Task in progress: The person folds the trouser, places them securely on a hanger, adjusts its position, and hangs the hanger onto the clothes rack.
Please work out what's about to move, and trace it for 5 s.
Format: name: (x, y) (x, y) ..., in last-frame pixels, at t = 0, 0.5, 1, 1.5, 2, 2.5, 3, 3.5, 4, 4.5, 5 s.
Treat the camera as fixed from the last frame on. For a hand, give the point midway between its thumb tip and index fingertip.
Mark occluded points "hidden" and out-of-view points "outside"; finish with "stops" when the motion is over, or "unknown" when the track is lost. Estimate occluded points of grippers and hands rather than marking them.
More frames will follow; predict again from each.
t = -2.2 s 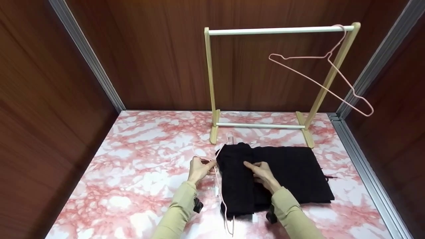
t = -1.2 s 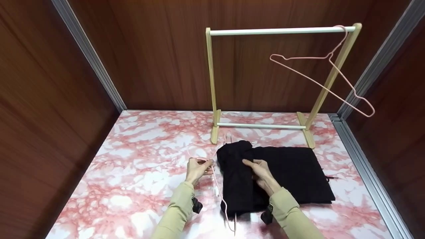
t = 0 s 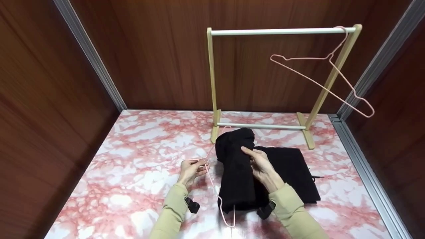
black trousers: (259, 171) (253, 169) (248, 168) (250, 169) (250, 174) (250, 177) (251, 178) (252, 176) (261, 176) (259, 180) (257, 182)
left hand: (211, 158) (208, 159) (204, 158) (202, 158) (202, 159) (202, 160) (202, 160) (202, 161) (207, 160) stops
right hand: (245, 146) (251, 144) (254, 141) (268, 144) (272, 154) (272, 171) (270, 157) (271, 155) (287, 154) (286, 165) (286, 182)

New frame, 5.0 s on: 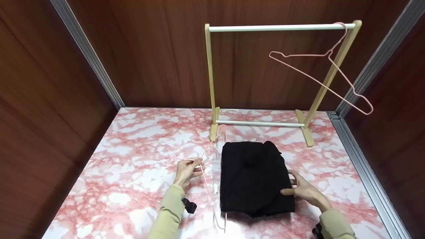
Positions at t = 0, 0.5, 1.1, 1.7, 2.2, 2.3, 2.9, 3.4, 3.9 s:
right hand: (284, 179) (277, 165) (258, 161) (251, 159) (243, 161) (243, 161) (227, 163) (229, 158) unknown

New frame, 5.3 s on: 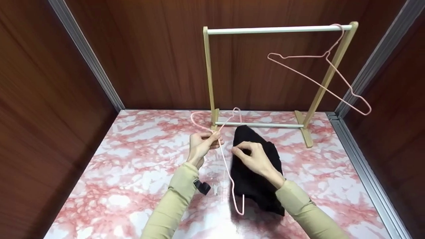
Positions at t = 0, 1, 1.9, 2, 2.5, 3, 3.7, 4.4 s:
black trousers: (257, 171) (242, 159) (254, 131) (256, 130) (266, 126) (264, 121) (260, 117) (259, 120)
pink wire hanger: (224, 146) (237, 124) (251, 83) (255, 80) (264, 73) (258, 68) (254, 68) (253, 73)
left hand: (223, 131) (240, 105) (249, 71) (250, 67) (257, 58) (253, 53) (250, 53) (252, 58)
right hand: (235, 148) (240, 128) (269, 90) (271, 87) (280, 78) (276, 72) (267, 71) (266, 76)

